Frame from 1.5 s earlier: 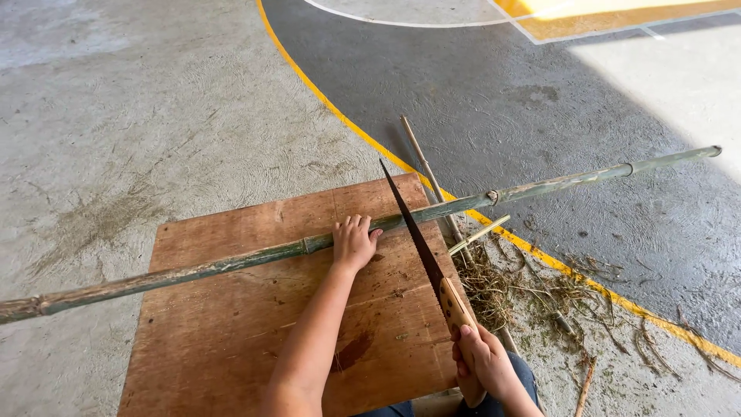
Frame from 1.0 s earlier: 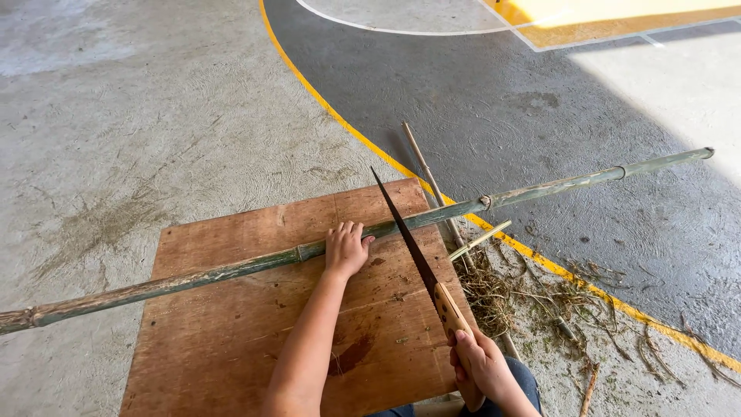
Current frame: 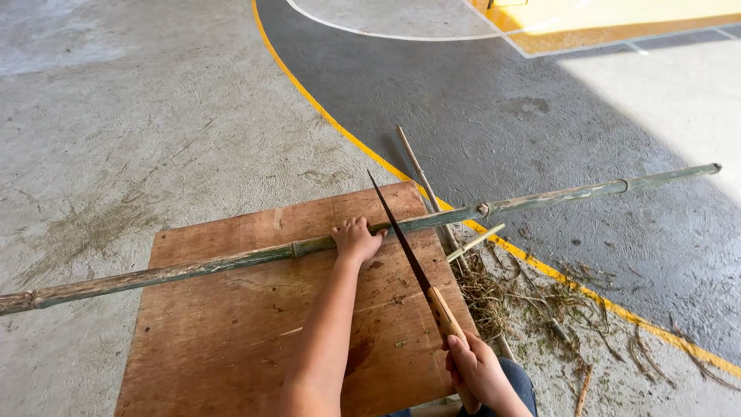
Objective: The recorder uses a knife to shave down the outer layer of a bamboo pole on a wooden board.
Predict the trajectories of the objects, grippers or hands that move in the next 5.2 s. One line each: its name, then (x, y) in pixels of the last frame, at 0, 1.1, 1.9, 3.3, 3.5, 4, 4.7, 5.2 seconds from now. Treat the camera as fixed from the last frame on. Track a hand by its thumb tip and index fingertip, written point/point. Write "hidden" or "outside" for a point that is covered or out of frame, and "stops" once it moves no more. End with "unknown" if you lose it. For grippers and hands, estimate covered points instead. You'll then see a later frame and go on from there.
right hand: (453, 335)/(445, 347) (454, 333)/(447, 345) (433, 344)/(439, 355) (444, 337)/(439, 351) (448, 338)/(442, 351) (447, 332)/(441, 348) (454, 338)/(449, 352) (455, 338)/(451, 353)

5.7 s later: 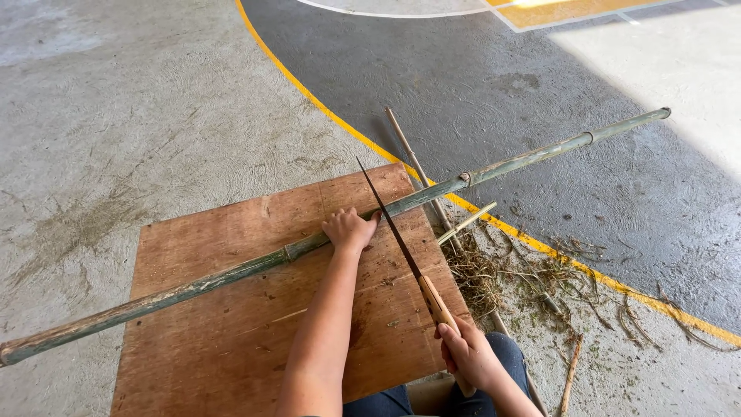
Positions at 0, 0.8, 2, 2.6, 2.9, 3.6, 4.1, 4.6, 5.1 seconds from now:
long green bamboo pole: (375, 215) (368, 220) (356, 219) (343, 194) (339, 192) (328, 205) (313, 218) (315, 220) (329, 212)
hand saw with wooden handle: (418, 275) (416, 276) (494, 286) (483, 233) (477, 227) (462, 246) (449, 252) (450, 254) (468, 256)
left hand: (380, 215)/(351, 211) (340, 219)/(335, 208) (270, 248)/(257, 234) (245, 245)/(226, 233) (234, 250)/(216, 239) (219, 254)/(198, 233) (208, 278)/(191, 263) (209, 274)/(194, 254) (226, 259)/(210, 240)
right hand: (443, 324)/(439, 337) (440, 328)/(436, 341) (502, 325)/(494, 335) (500, 290)/(490, 293) (499, 292)/(487, 295) (483, 299)/(473, 306) (472, 303)/(464, 313) (480, 310)/(468, 316) (497, 308)/(483, 316)

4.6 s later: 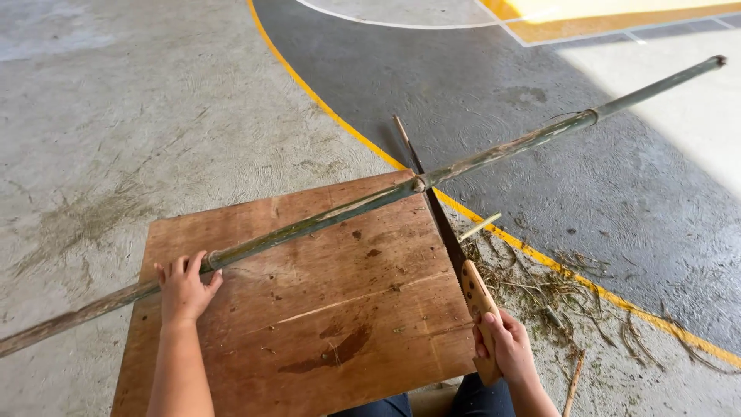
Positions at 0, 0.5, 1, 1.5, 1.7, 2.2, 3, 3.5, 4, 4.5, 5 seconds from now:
long green bamboo pole: (324, 220) (338, 213) (341, 216) (339, 228) (344, 225) (340, 222) (338, 228) (339, 222) (340, 225) (337, 230) (327, 246)
hand saw with wooden handle: (457, 257) (474, 261) (475, 263) (540, 291) (550, 329) (586, 341) (284, 326) (281, 279) (281, 264) stops
left hand: (219, 270)/(204, 250) (236, 256)/(221, 236) (242, 258)/(228, 239) (237, 275)/(224, 256) (238, 268)/(223, 249) (241, 261)/(223, 245) (237, 264)/(228, 250) (224, 262)/(240, 244) (242, 267)/(237, 247) (282, 259)/(279, 232) (251, 275)/(247, 255)
right hand: (488, 313)/(476, 318) (506, 311)/(491, 319) (506, 309)/(492, 318) (565, 361)/(572, 360) outside (621, 415)/(612, 398) (371, 339)/(362, 315) (356, 284)/(349, 264) (462, 199)/(453, 182) (425, 223)/(402, 202) (457, 226)/(453, 207)

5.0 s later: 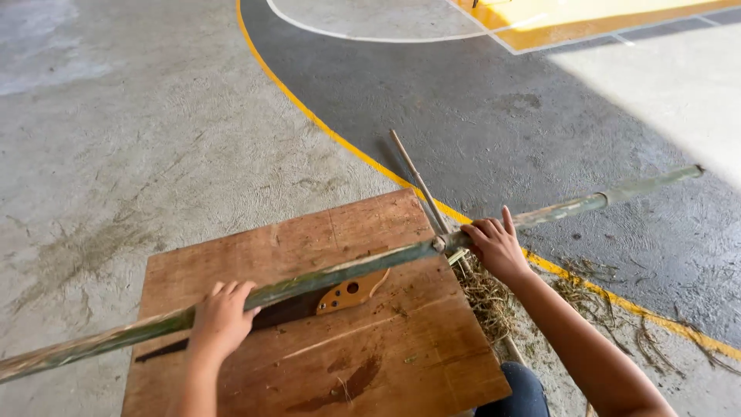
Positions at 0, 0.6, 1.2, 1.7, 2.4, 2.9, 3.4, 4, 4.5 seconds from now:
long green bamboo pole: (336, 273) (340, 310) (351, 294) (389, 280) (391, 278) (362, 298) (343, 312) (335, 289) (332, 287)
hand saw with wooden handle: (284, 312) (284, 312) (284, 312) (284, 312) (284, 312) (284, 312) (285, 305) (291, 280) (294, 271)
left hand: (260, 308)/(255, 287) (225, 359)/(215, 337) (271, 298)/(260, 271) (378, 269)/(370, 268) (377, 272)/(371, 274) (359, 310)/(351, 291) (325, 329)/(316, 314) (323, 299)/(306, 292) (304, 277)/(301, 289)
right hand: (468, 245)/(463, 226) (433, 293)/(426, 273) (371, 301)/(367, 282) (511, 413)/(539, 389) (440, 380)/(439, 377) (469, 279)/(457, 260) (359, 278)/(340, 258) (378, 265)/(374, 249) (381, 263)/(377, 246)

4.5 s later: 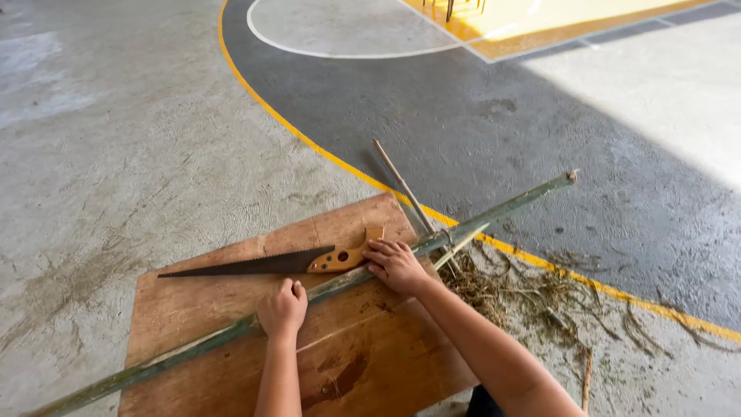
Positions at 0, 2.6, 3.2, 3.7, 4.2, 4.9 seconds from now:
long green bamboo pole: (324, 290) (325, 291) (314, 296) (308, 303) (308, 303) (322, 302)
knife with yellow and black handle: hidden hidden (398, 232) (372, 271) (425, 253) (412, 243)
tan knife sheath: hidden hidden (370, 266) (337, 288) (335, 293) (281, 373)
left hand: (296, 281)/(293, 293) (298, 282)/(298, 296) (316, 283)/(317, 287) (325, 296)/(318, 291) (318, 302)/(312, 298) (264, 385)/(260, 381)

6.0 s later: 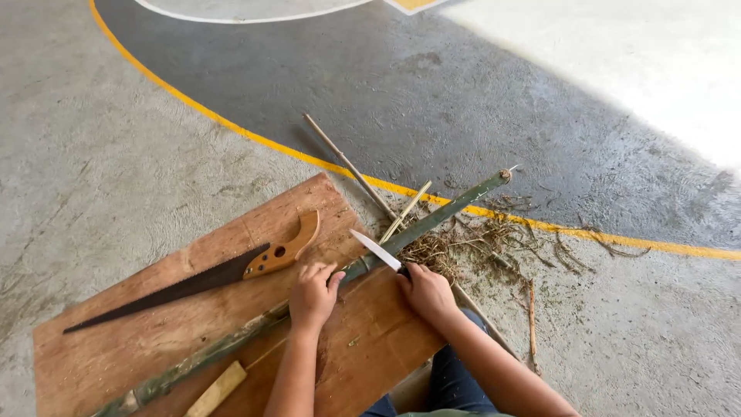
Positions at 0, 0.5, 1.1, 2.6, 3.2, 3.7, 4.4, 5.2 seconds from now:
long green bamboo pole: (324, 287) (333, 274) (334, 269) (314, 278) (320, 276) (316, 281) (322, 273) (326, 265)
knife with yellow and black handle: (389, 259) (451, 209) (454, 204) (436, 198) (393, 238) (399, 224) (404, 223) (436, 189)
right hand: (409, 269)/(416, 269) (449, 227)/(457, 237) (457, 229)/(462, 238) (437, 222)/(445, 230) (415, 244)/(424, 251) (410, 244)/(418, 247) (428, 228)/(434, 235) (447, 207)/(456, 216)

